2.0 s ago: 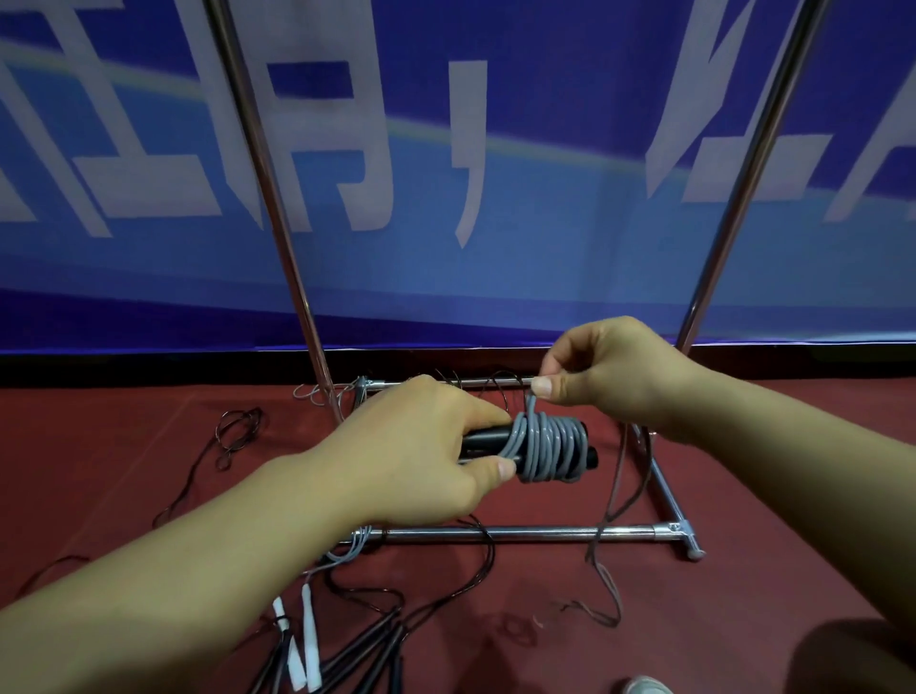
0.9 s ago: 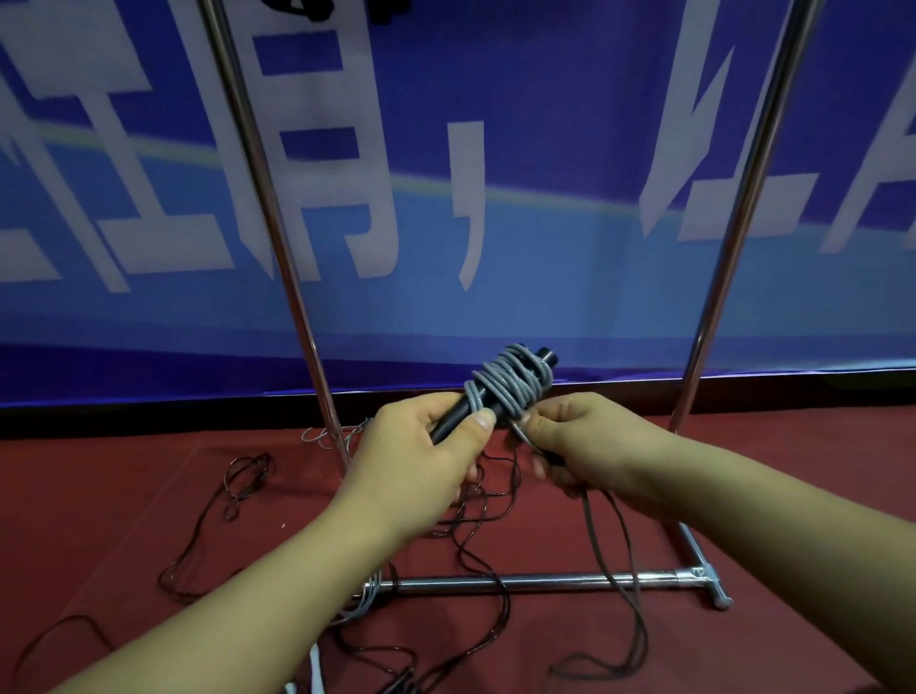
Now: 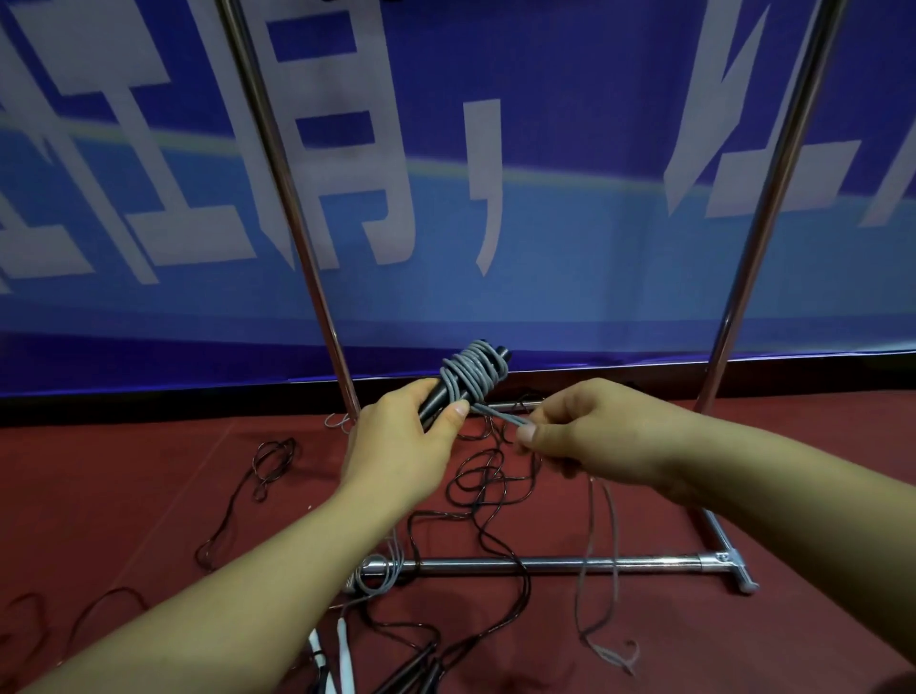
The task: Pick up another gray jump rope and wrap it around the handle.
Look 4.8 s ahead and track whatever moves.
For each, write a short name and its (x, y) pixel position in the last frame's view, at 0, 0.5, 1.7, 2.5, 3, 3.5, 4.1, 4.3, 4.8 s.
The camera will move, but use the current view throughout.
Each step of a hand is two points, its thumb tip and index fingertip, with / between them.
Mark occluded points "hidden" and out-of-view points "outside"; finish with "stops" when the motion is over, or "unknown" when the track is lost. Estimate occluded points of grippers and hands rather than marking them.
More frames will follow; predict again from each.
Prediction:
gray jump rope with black handles: (468, 376) (506, 429) (578, 393) (492, 374) (491, 384) (532, 436) (596, 499) (624, 501) (565, 354)
left hand: (462, 397)/(456, 389) (501, 449)/(491, 411) (536, 439)/(556, 420) (468, 407)/(466, 406) (472, 405)/(469, 395) (519, 457)/(518, 431) (534, 510)/(549, 514) (548, 513)/(575, 507) (514, 409)/(533, 377)
right hand: (511, 429)/(533, 460) (525, 405)/(545, 436) (555, 419)/(558, 425) (505, 432)/(502, 452) (502, 422)/(513, 451) (536, 377)/(552, 422) (540, 419)/(575, 423) (556, 416)/(572, 421) (543, 402)/(559, 414)

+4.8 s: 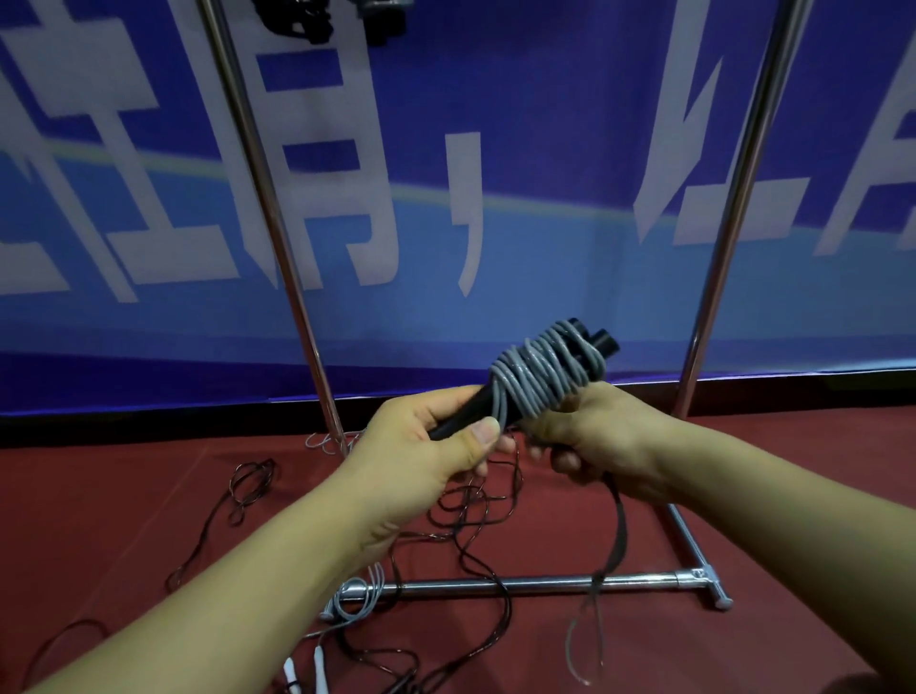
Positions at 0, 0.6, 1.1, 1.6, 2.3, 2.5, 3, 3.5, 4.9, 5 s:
gray jump rope with black handles: (537, 375) (472, 382) (471, 418) (473, 456) (527, 530) (540, 530) (585, 483) (515, 395) (461, 424) (462, 425)
left hand: (489, 428)/(507, 397) (443, 413)/(453, 423) (438, 433)/(432, 448) (450, 465)/(431, 471) (494, 537)/(493, 525) (499, 534)/(506, 523) (519, 498)/(523, 493) (477, 423)/(487, 441) (441, 438)/(430, 455) (442, 438)/(431, 454)
right hand: (517, 421)/(532, 433) (478, 447)/(499, 454) (490, 452)/(511, 474) (492, 472)/(525, 491) (495, 465)/(516, 441) (502, 470)/(529, 454) (529, 441)/(535, 451) (494, 462)/(494, 472) (484, 461)/(510, 505) (483, 461)/(515, 508)

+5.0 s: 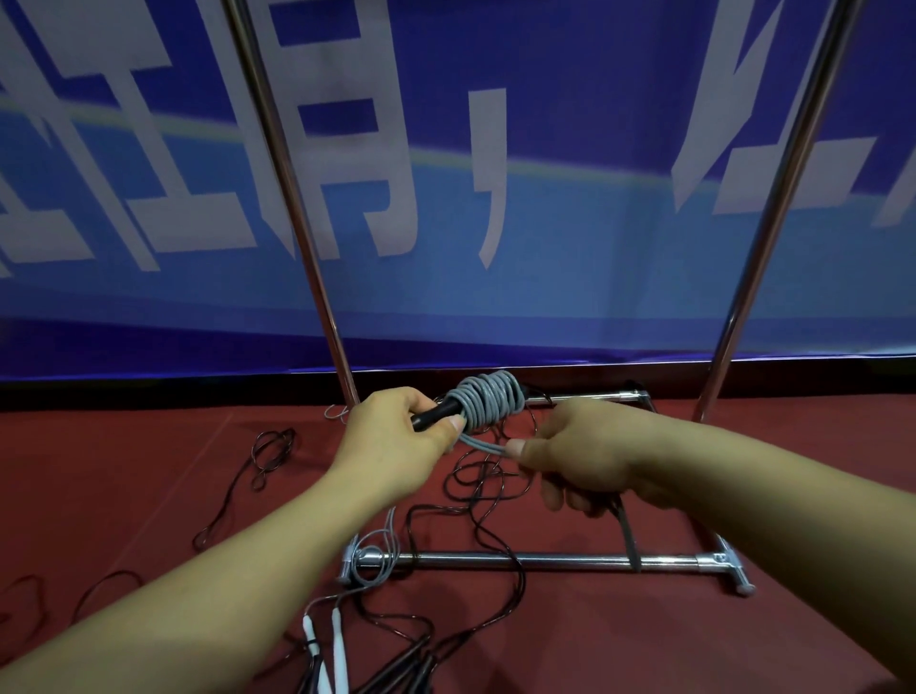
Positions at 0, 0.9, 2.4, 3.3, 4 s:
gray jump rope with black handles: (481, 401) (521, 463) (537, 342) (505, 356) (492, 363)
left hand: (460, 414)/(447, 429) (488, 457)/(490, 446) (477, 369)/(490, 379) (471, 364)/(471, 373) (461, 370)/(460, 381)
right hand: (502, 439)/(534, 488) (515, 416)/(539, 446) (509, 393)/(520, 427) (493, 415)/(484, 441) (483, 411)/(515, 455)

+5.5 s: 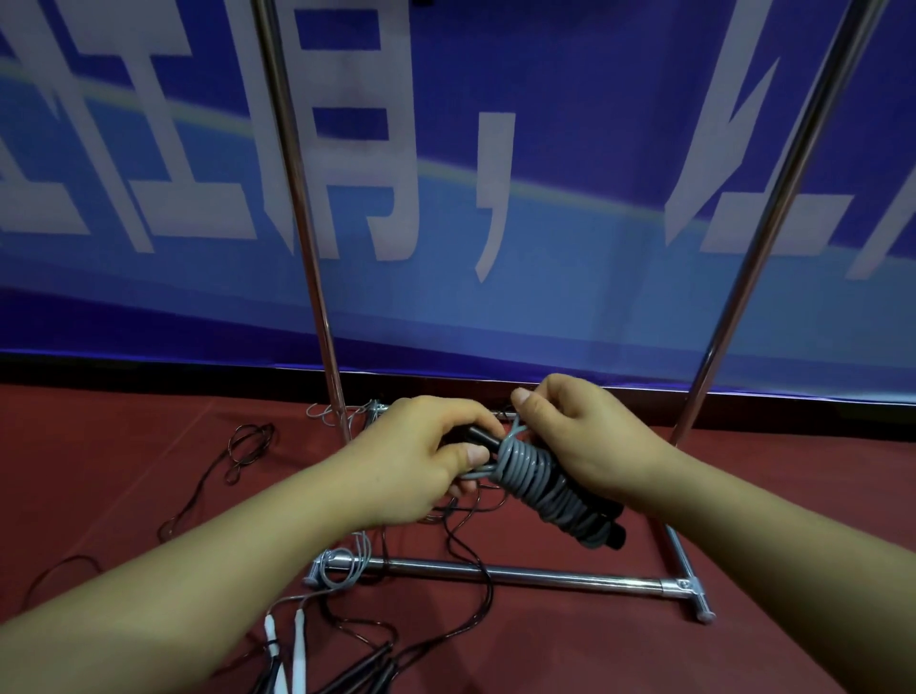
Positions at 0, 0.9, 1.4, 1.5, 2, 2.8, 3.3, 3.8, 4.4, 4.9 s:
gray jump rope with black handles: (541, 482) (507, 407) (454, 421) (451, 426) (444, 440) (455, 446) (459, 456) (459, 446) (466, 425) (451, 398)
left hand: (478, 444)/(505, 442) (525, 379)/(544, 367) (457, 336)/(490, 369) (464, 333)/(497, 379) (467, 353)/(488, 389) (480, 363)/(501, 410) (482, 361)/(519, 383) (479, 358)/(509, 368) (485, 357)/(479, 402) (471, 357)/(457, 414)
right hand: (514, 385)/(539, 421) (542, 330)/(533, 367) (486, 346)/(485, 389) (484, 356)/(481, 395) (481, 381)/(470, 406) (489, 329)/(496, 377) (489, 330)/(502, 367) (484, 326)/(503, 361) (491, 324)/(510, 358) (491, 325)/(494, 360)

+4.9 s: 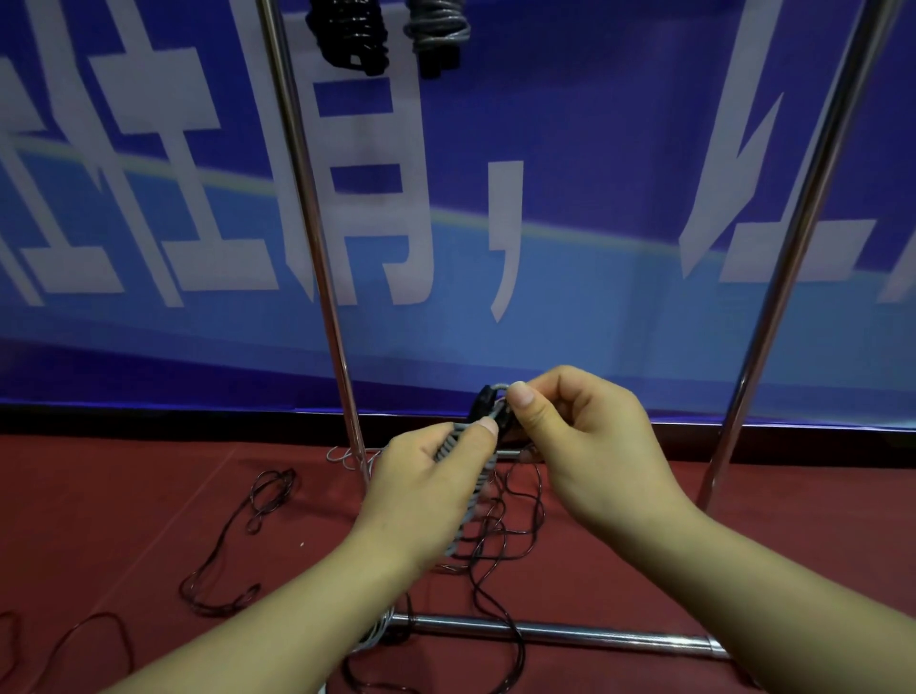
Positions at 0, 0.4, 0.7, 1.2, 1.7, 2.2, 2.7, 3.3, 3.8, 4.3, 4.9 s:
gray jump rope with black handles: (472, 458) (470, 448) (479, 463) (480, 438) (493, 412) (527, 299) (487, 43) outside outside outside (530, 25)
left hand: (491, 414)/(479, 474) (513, 435)/(482, 486) (531, 456)/(479, 501) (520, 434)/(467, 469) (533, 397)/(481, 455) (536, 228)/(533, 322) outside/(492, 1) outside outside outside outside
right hand: (510, 382)/(515, 417) (506, 392)/(518, 425) (512, 440)/(505, 457) (542, 386)/(540, 412) (565, 352)/(561, 371) (572, 211)/(557, 228) outside outside outside outside outside

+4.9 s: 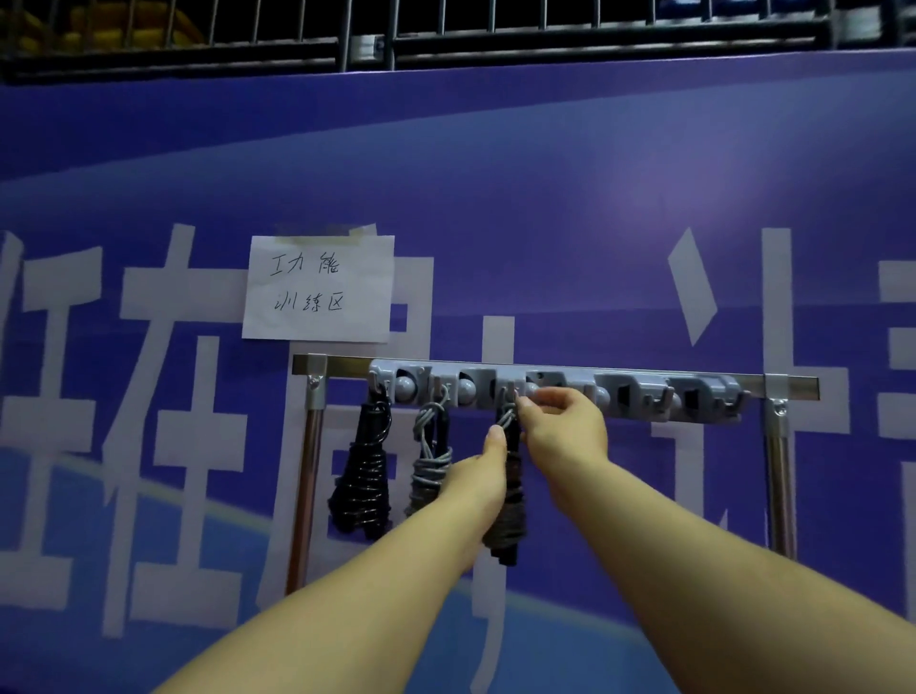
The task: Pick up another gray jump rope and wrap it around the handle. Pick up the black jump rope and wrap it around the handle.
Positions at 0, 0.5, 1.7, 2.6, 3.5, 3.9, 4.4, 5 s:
left hand: (501, 419)/(507, 466) (451, 674)/outside unknown
right hand: (522, 396)/(528, 394) (541, 684)/outside outside outside outside outside outside outside

